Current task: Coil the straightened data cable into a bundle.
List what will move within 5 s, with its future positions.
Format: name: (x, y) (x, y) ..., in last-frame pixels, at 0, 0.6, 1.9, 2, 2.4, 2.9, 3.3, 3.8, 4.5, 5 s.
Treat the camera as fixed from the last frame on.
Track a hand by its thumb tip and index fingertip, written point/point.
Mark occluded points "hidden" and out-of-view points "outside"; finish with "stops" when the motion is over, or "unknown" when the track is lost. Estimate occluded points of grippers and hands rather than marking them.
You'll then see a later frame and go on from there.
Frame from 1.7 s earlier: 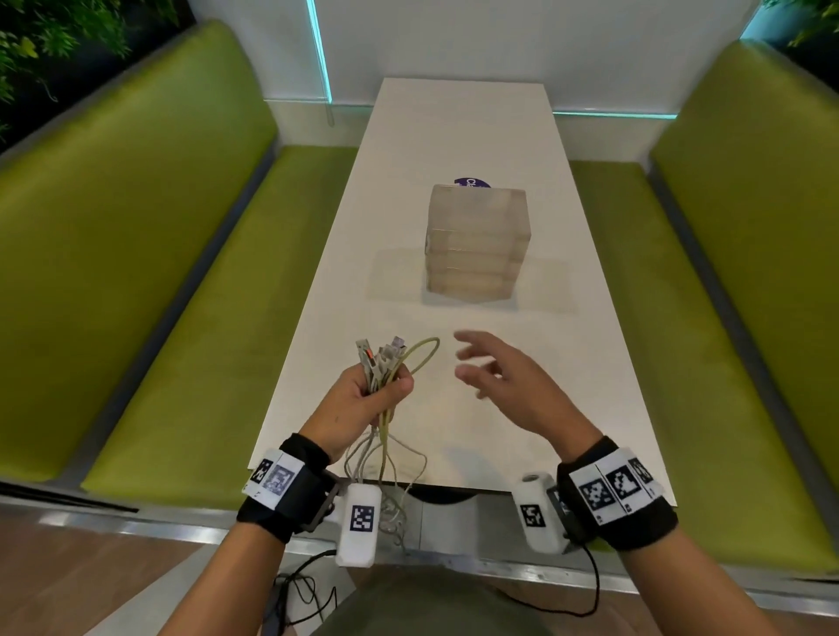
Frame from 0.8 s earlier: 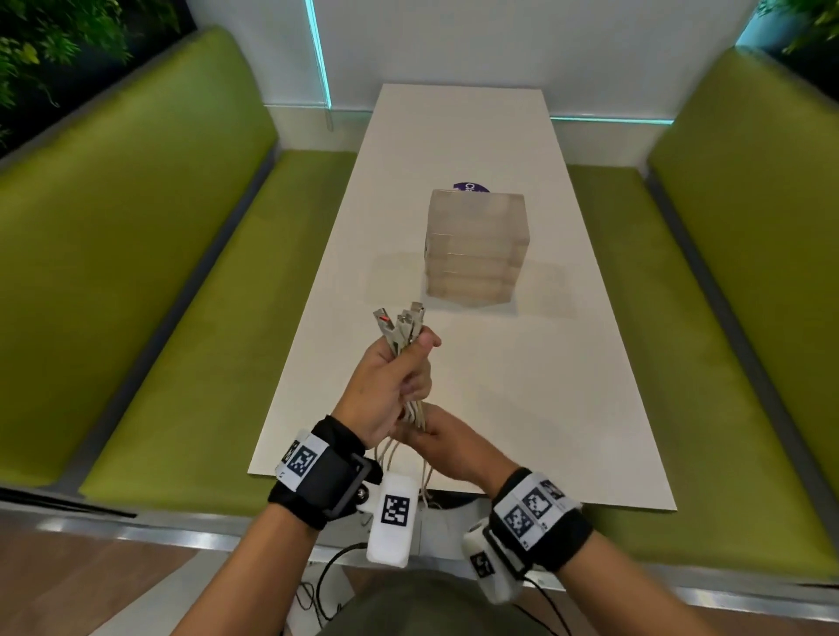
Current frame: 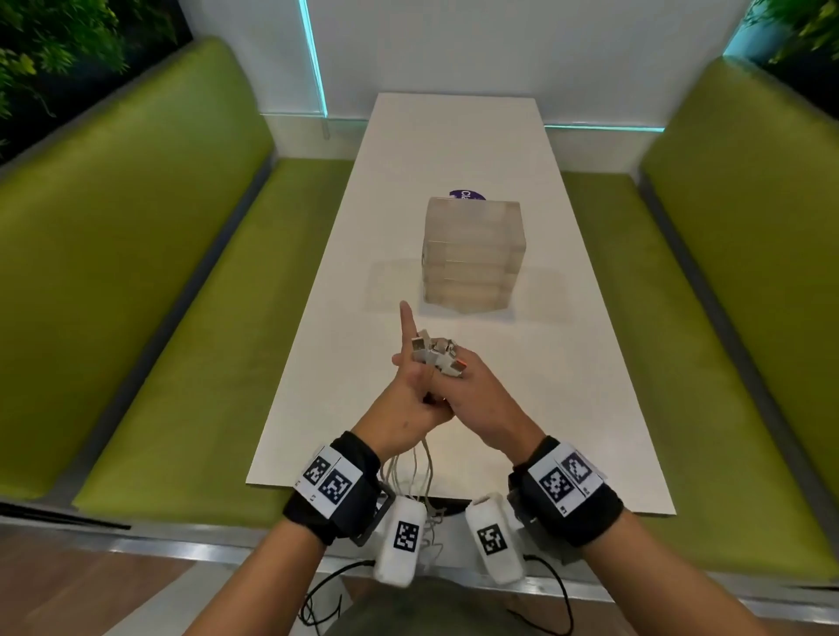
bunch of white data cables: (427, 400) (434, 391) (414, 417) (425, 410) (412, 382) (418, 409) (438, 416) (444, 436) (491, 370) (497, 371)
left hand: (456, 405)/(404, 308) (449, 383)/(389, 310) (444, 406)/(433, 429) (448, 411)/(436, 430) (407, 342)/(433, 351) (410, 348)/(433, 359) (439, 345)/(449, 375) (456, 372)/(462, 397) (475, 405)/(476, 425) (466, 421)/(461, 454)
right hand: (407, 360)/(400, 356) (416, 334)/(418, 340) (449, 396)/(460, 405) (459, 384)/(474, 394) (438, 370)/(439, 385) (403, 413)/(407, 418) (420, 420)/(422, 452) (429, 426)/(438, 471) (481, 340)/(476, 370) (489, 337)/(482, 362)

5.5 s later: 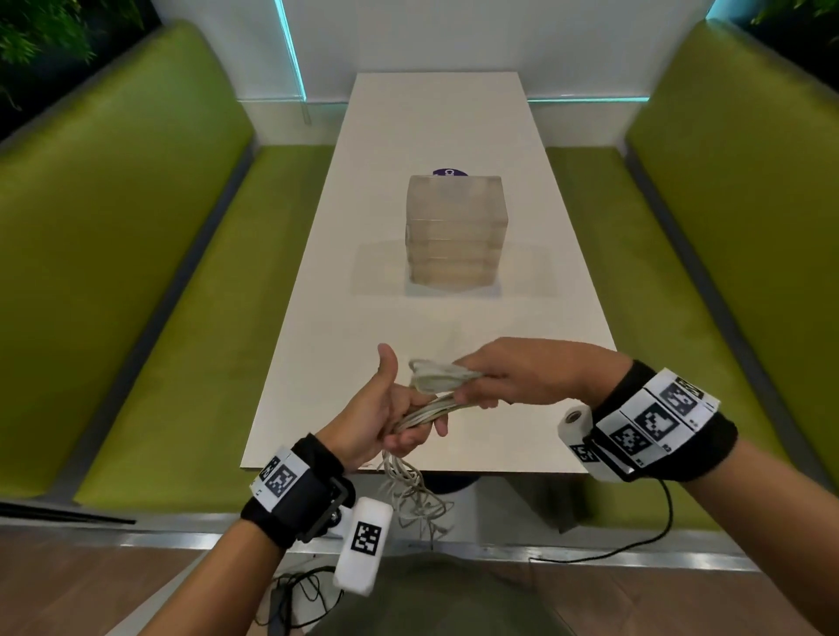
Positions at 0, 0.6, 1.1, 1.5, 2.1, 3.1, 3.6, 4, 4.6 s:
bunch of white data cables: (435, 399) (433, 434) (429, 435) (450, 428) (452, 401) (437, 335) (412, 318) (402, 357) (407, 365)
left hand: (388, 344)/(446, 434) (459, 417)/(443, 453) (450, 424)/(432, 449) (463, 435)/(433, 453) (471, 397)/(447, 429) (450, 359)/(452, 369) (381, 304)/(415, 321) (357, 298)/(380, 299) (424, 321)/(404, 319)
right hand: (453, 392)/(456, 406) (444, 424)/(447, 427) (436, 427)/(448, 424) (444, 438)/(451, 449) (447, 416)/(459, 418) (445, 334)/(478, 333) (420, 313)/(437, 328) (382, 387)/(402, 343) (391, 393)/(394, 407)

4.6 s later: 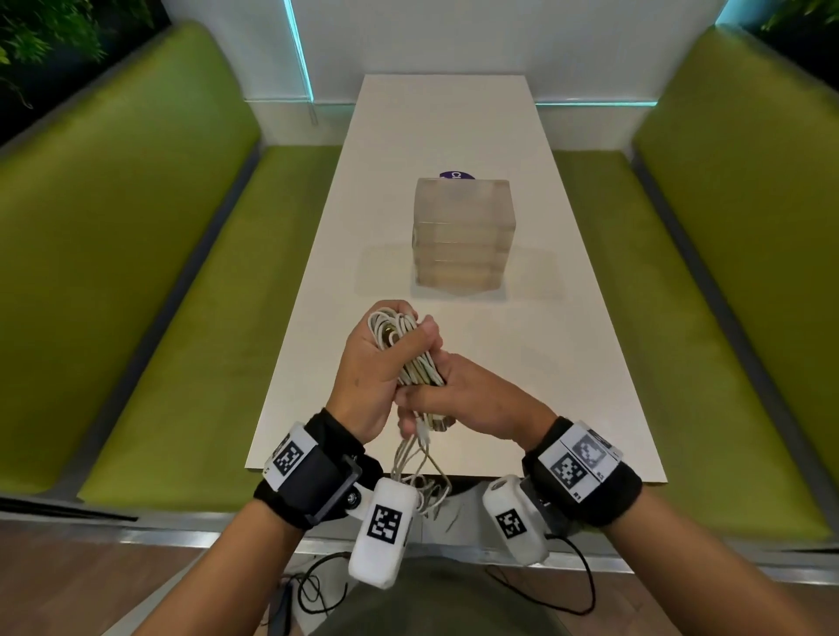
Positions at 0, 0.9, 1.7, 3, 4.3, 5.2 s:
bunch of white data cables: (416, 370) (427, 375) (488, 300) (458, 391) (450, 431) (467, 334)
left hand: (434, 325)/(414, 323) (438, 321)/(433, 322) (441, 387)/(437, 426) (455, 421)/(464, 430) (474, 432)/(456, 458) (437, 405)/(462, 403)
right hand: (399, 397)/(402, 411) (407, 385)/(413, 408) (465, 293)/(463, 326) (474, 418)/(477, 419) (455, 457)/(457, 460) (476, 356)/(506, 361)

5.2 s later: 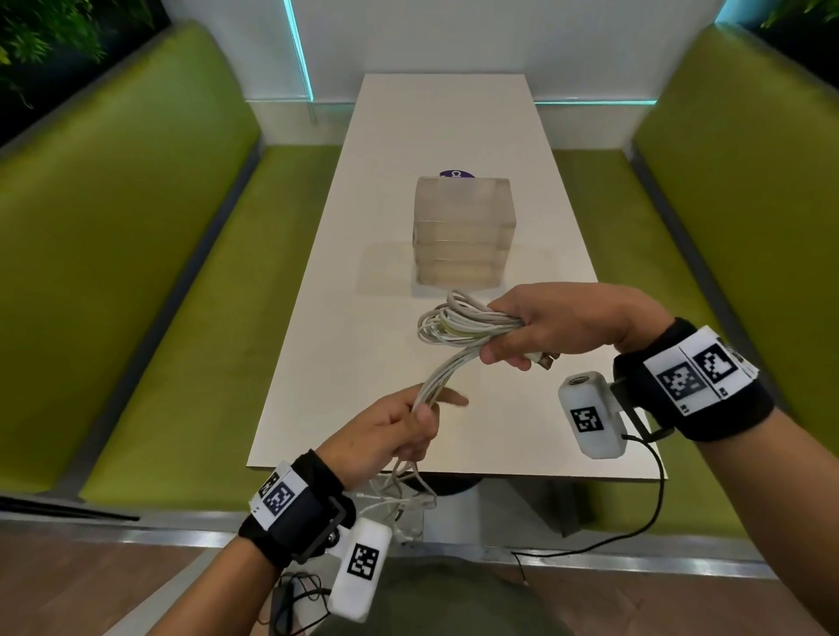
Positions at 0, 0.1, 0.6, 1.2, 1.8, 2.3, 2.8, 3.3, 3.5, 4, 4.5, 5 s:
bunch of white data cables: (468, 330) (467, 325) (409, 364) (409, 372) (414, 382) (422, 385) (456, 319) (464, 312) (469, 309) (455, 367) (460, 384) (437, 438)
left hand: (439, 401)/(463, 399) (433, 385)/(442, 403) (377, 327)/(401, 311) (410, 337)/(403, 329) (414, 333)/(412, 335) (423, 336)/(419, 338) (462, 396)/(451, 358) (429, 373)/(434, 412) (434, 382)/(446, 410) (446, 393)/(432, 417) (439, 388)/(450, 389) (460, 458)/(455, 461)
right hand: (477, 353)/(507, 357) (474, 347)/(502, 354) (384, 405)/(413, 372) (394, 397)/(407, 393) (395, 415)/(403, 426) (392, 417)/(409, 432) (430, 325)/(426, 349) (435, 317)/(435, 328) (440, 316)/(441, 328) (458, 403)/(463, 403) (476, 417)/(485, 420) (459, 477)/(459, 451)

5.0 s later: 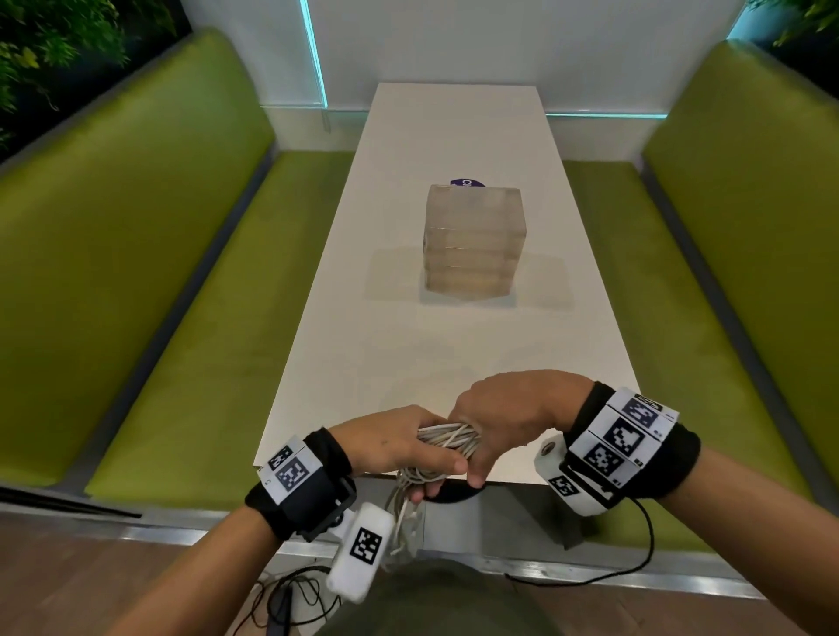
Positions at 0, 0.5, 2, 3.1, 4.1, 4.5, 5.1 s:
bunch of white data cables: (446, 443) (453, 421) (469, 350) (415, 355) (415, 365) (422, 362) (453, 328)
left hand: (468, 464)/(463, 467) (470, 427)/(481, 421) (428, 362)/(430, 392) (394, 329)/(413, 312) (417, 321)/(419, 319) (427, 310)/(423, 307) (456, 382)/(464, 369)
right hand: (466, 483)/(467, 457) (471, 440)/(472, 435) (476, 381)/(491, 379) (390, 393)/(405, 374) (400, 400)/(405, 395) (411, 399)/(404, 393) (424, 371)/(435, 361)

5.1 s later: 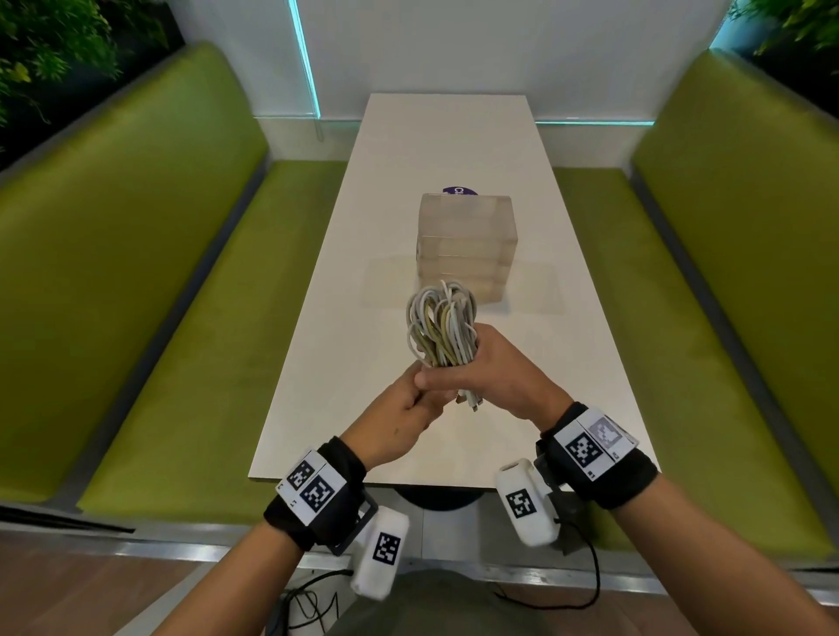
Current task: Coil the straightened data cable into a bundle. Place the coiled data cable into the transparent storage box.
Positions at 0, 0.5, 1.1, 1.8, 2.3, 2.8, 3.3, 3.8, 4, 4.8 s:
bunch of white data cables: (446, 336) (437, 366) (454, 396) (479, 334) (447, 363) (405, 380) (404, 370) (372, 318) (369, 316) (394, 372)
transparent storage box with drawers: (465, 248) (465, 248) (465, 248) (465, 248) (465, 248) (465, 248) (465, 248) (465, 248) (467, 252) (458, 315)
left hand: (449, 390)/(457, 377) (435, 430)/(431, 374) (434, 401)/(414, 304) (430, 387)/(425, 380) (416, 378)/(401, 363) (427, 349)/(405, 313) (422, 335)/(419, 329) (390, 303)/(383, 295) (392, 308)/(391, 283) (412, 381)/(441, 324)
right hand: (417, 379)/(429, 368) (431, 409)/(439, 401) (438, 446)/(435, 424) (444, 361)/(446, 352) (417, 400)/(415, 387) (386, 418)/(376, 410) (388, 393)/(375, 398) (437, 261)/(439, 229) (423, 264)/(453, 254) (490, 338)/(483, 315)

